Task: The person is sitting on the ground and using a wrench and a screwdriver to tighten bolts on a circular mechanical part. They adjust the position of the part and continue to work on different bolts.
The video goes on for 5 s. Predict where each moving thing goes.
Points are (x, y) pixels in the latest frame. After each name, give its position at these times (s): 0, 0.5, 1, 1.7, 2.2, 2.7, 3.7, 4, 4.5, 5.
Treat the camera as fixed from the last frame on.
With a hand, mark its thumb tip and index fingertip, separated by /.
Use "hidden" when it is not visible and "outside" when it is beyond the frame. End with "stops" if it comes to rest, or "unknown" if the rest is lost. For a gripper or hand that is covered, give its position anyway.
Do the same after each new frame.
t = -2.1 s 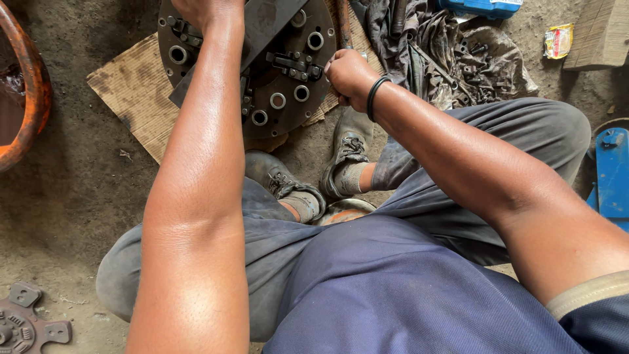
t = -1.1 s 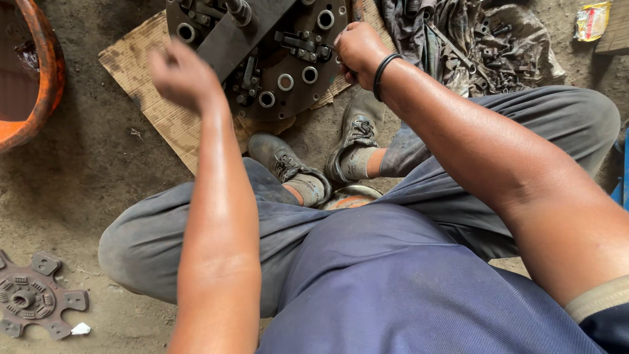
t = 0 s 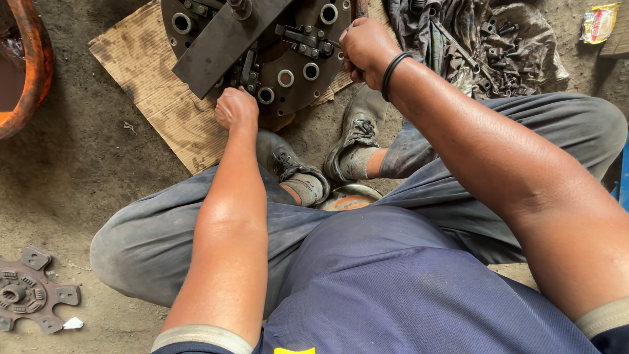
green-handled screwdriver: (346, 48) (346, 47) (347, 35) (367, 47) (363, 58) (358, 65) (365, 56) (366, 59) (355, 75) (350, 77)
left hand: (242, 87)/(240, 100) (240, 86)/(237, 100) (241, 83)/(233, 93) (216, 12)/(201, 9) outside outside outside (274, 35)/(268, 43) (316, 52)/(308, 60) (316, 60)/(300, 55)
right hand: (341, 38)/(342, 37) (338, 30)/(338, 37) (335, 22)/(340, 29) (381, 52)/(374, 42) (369, 71)/(377, 77) (360, 76)/(367, 84) (366, 60)/(378, 77) (370, 66)/(381, 81) (359, 87)/(370, 99) (352, 87)/(367, 101)

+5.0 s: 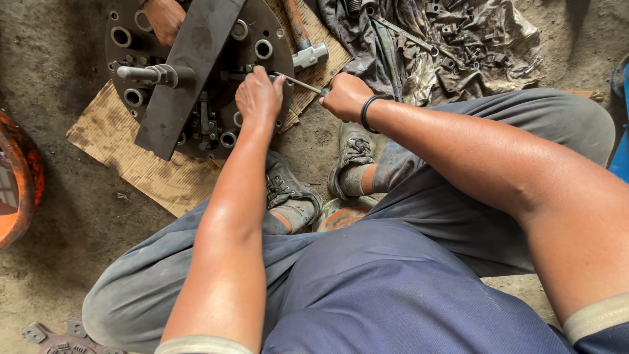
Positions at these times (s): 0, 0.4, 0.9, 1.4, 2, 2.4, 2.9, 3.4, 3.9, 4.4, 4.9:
left hand: (282, 81)/(265, 81) (283, 82)/(268, 77) (283, 80)/(269, 77) (279, 81)/(273, 76) (280, 78)/(272, 79) (281, 82)/(274, 78) (281, 81)/(272, 78) (281, 79)/(275, 77) (278, 79)/(274, 77) (281, 76)/(276, 76) (283, 73)/(277, 73)

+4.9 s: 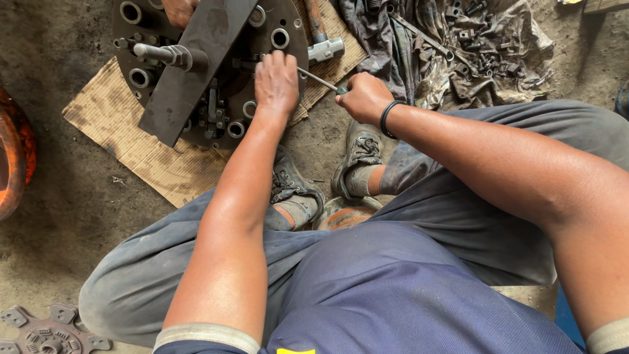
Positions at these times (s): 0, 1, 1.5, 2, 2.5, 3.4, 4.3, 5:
left hand: (292, 66)/(286, 65) (291, 72)/(279, 70) (292, 79)/(277, 73) (291, 77)/(277, 74) (288, 74)/(279, 72) (291, 72)/(282, 72) (289, 68)/(280, 70) (276, 52)/(277, 68)
right hand: (337, 99)/(351, 102) (332, 98)/(347, 112) stops

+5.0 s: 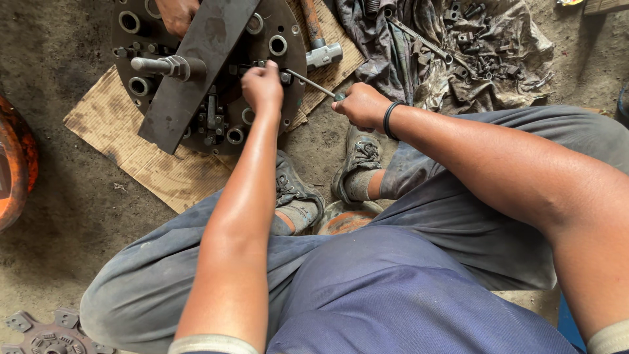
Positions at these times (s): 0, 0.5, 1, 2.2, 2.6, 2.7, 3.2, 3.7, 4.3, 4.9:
silver ring wrench: hidden hidden hidden hidden hidden (268, 55) (314, 124) (324, 116) (309, 122) (300, 121)

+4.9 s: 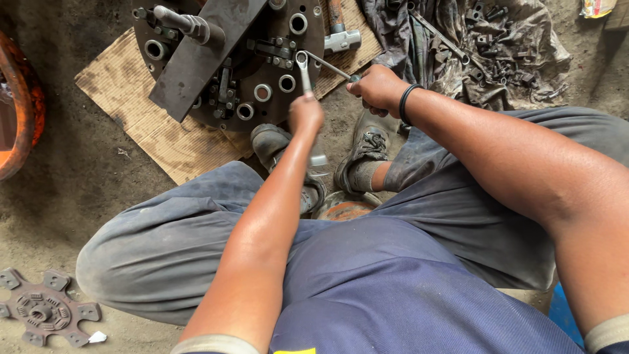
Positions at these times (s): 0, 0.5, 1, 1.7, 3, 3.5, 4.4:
silver ring wrench: (310, 109) (327, 106) (299, 111) (346, 84) (297, 106) (345, 92) (344, 92)
left hand: (309, 86)/(317, 99) (313, 86)/(329, 100) (302, 84)/(306, 104) (327, 66)/(343, 73) (298, 82)/(304, 97) (324, 69)/(343, 76) (322, 72)/(339, 81)

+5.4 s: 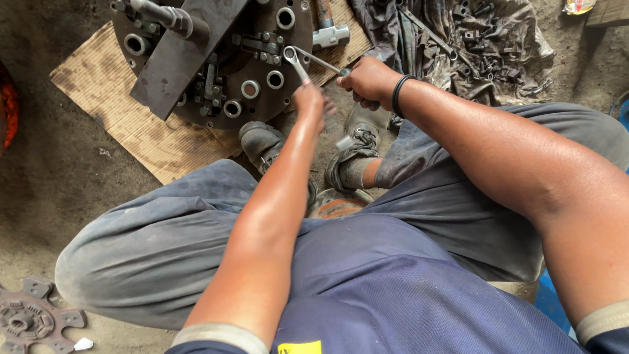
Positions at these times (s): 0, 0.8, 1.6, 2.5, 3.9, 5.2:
silver ring wrench: (316, 98) (332, 89) (329, 90) (329, 96) (282, 107) (311, 111)
left hand: (304, 73)/(317, 84) (311, 67)/(329, 79) (310, 68)/(330, 80) (307, 72)/(327, 86) (285, 80)/(292, 98) (298, 86)/(314, 104)

